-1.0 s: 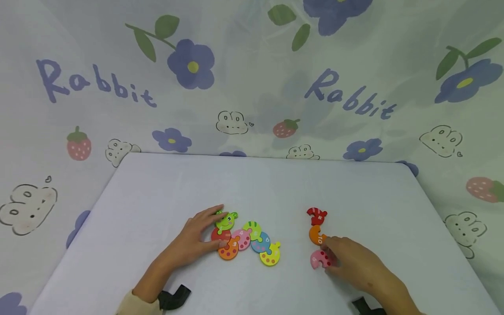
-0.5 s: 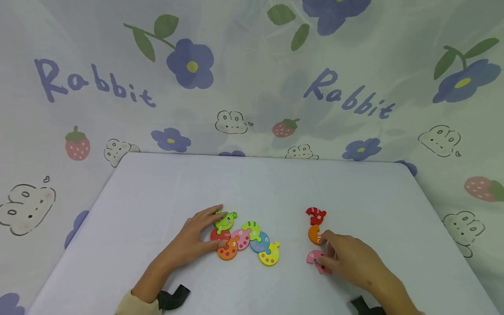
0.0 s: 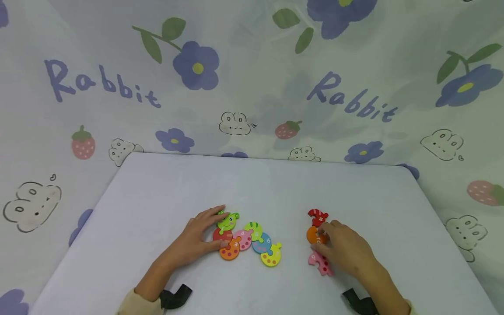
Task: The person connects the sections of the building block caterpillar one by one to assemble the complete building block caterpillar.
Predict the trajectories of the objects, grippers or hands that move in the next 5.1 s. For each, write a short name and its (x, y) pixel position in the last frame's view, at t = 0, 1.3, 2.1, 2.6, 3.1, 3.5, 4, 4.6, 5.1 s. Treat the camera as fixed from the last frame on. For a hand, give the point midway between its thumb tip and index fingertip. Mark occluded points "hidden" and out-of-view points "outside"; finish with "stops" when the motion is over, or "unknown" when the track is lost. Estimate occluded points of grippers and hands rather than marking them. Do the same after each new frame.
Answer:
red striped caterpillar block: (318, 217) (292, 236) (282, 246) stops
pink dotted caterpillar block: (321, 263) (321, 263) (321, 263) (321, 263) (320, 263) (320, 264) (308, 240) (292, 235) (292, 236)
right hand: (313, 244) (288, 242) (277, 252) (297, 241) (315, 270) (314, 273) (302, 248) (287, 242) (286, 245)

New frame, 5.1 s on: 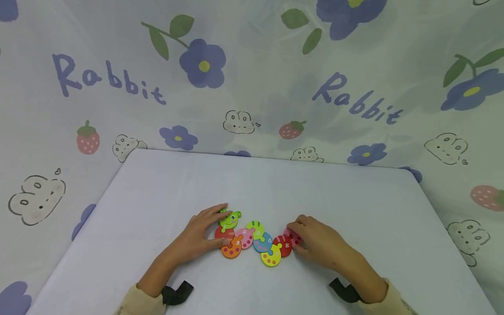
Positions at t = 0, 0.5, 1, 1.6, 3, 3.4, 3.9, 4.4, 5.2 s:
multicolored block caterpillar with green head: (246, 238) (246, 238) (246, 238) (246, 238) (246, 238) (246, 238) (250, 235) (256, 230) (256, 229)
red striped caterpillar block: (283, 245) (283, 245) (283, 245) (283, 245) (283, 245) (283, 245) (289, 240) (293, 230) (292, 229)
pink dotted caterpillar block: (294, 235) (294, 237) (294, 237) (294, 237) (294, 237) (294, 237) (298, 231) (301, 222) (300, 220)
orange caterpillar tail block: hidden hidden (324, 242) (327, 258) (305, 249) (305, 248) (309, 242) (312, 232) (311, 231)
right hand: (287, 244) (295, 242) (317, 249) (322, 250) (295, 256) (295, 253) (299, 247) (304, 237) (307, 237)

